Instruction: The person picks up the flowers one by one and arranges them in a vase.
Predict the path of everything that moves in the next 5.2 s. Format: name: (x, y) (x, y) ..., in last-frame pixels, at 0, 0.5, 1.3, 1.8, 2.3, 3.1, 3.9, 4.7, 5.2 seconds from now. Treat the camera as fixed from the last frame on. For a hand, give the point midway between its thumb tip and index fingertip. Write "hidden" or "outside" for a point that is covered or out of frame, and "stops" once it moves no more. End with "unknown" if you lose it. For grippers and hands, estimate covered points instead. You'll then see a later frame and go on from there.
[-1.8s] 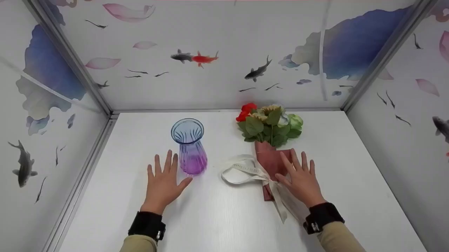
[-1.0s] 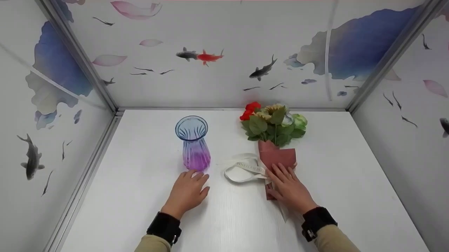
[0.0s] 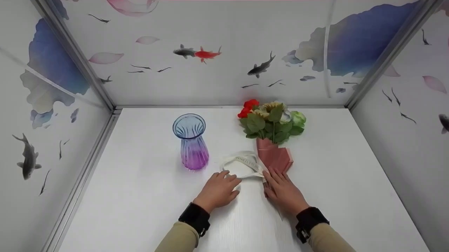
left hand: (243, 185) (241, 176) (231, 176) (237, 163) (261, 162) (248, 155) (232, 168) (222, 183) (218, 190)
right hand: (267, 180) (267, 180) (267, 180) (267, 179) (264, 175) (271, 173) (275, 173) stops

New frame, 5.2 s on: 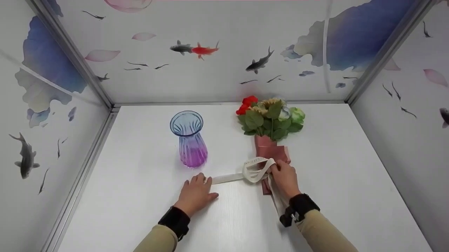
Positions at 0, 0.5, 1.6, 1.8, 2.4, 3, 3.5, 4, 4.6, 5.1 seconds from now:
left hand: (217, 187) (214, 195) (238, 191) (238, 191) (237, 191) (238, 192) (239, 192) (244, 186) (243, 183) (240, 182)
right hand: (276, 167) (276, 167) (281, 157) (280, 153) (277, 151) (275, 175) (272, 181) (268, 178) (264, 179) (270, 176)

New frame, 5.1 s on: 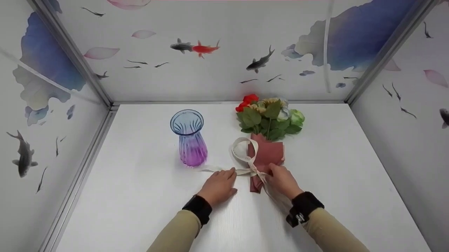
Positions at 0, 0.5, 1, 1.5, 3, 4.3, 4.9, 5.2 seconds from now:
left hand: (239, 182) (238, 184) (239, 184) (238, 185) (235, 186) (219, 181) (209, 182) (203, 181)
right hand: (269, 176) (266, 173) (267, 173) (272, 171) (273, 169) (277, 169) stops

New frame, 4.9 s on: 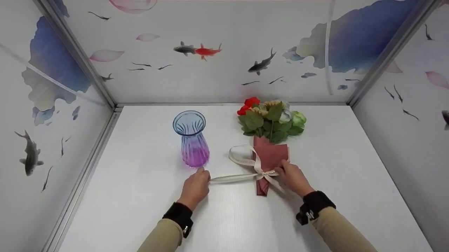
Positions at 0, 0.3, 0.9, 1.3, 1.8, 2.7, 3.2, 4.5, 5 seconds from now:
left hand: (211, 182) (205, 181) (192, 180) (184, 178) (173, 178) (158, 182) (155, 182) (152, 185) (150, 184)
right hand: (280, 171) (281, 171) (284, 172) (285, 172) (287, 173) (291, 173) (297, 174) (319, 178) (323, 179)

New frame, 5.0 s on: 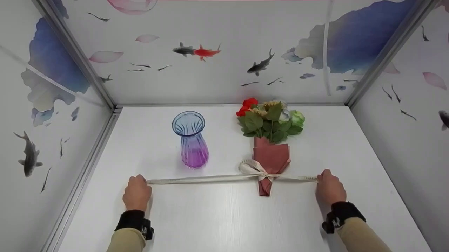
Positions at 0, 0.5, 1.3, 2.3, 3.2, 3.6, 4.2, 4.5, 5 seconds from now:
cream ribbon: (262, 175) (262, 175) (262, 175) (260, 175) (250, 175) (247, 174) stops
left hand: (150, 185) (170, 174) (235, 174) (249, 176) (231, 173) (226, 172) stops
right hand: (322, 179) (313, 169) (279, 177) (272, 177) (278, 176) (283, 178) (290, 178) (294, 178) (295, 172)

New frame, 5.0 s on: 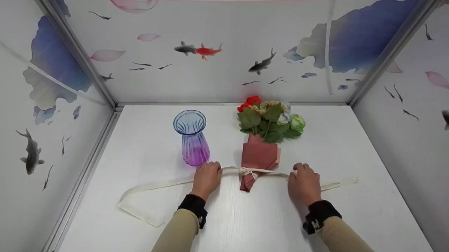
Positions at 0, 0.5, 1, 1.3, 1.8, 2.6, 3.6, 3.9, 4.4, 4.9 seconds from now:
cream ribbon: (245, 171) (245, 170) (246, 171) (244, 169) (236, 169) (239, 171) (241, 175) stops
left hand: (224, 170) (237, 169) (237, 171) (232, 169) (225, 168) (231, 168) (240, 169) stops
right hand: (295, 172) (268, 173) (268, 177) (279, 177) (292, 175) (279, 170) (250, 176) stops

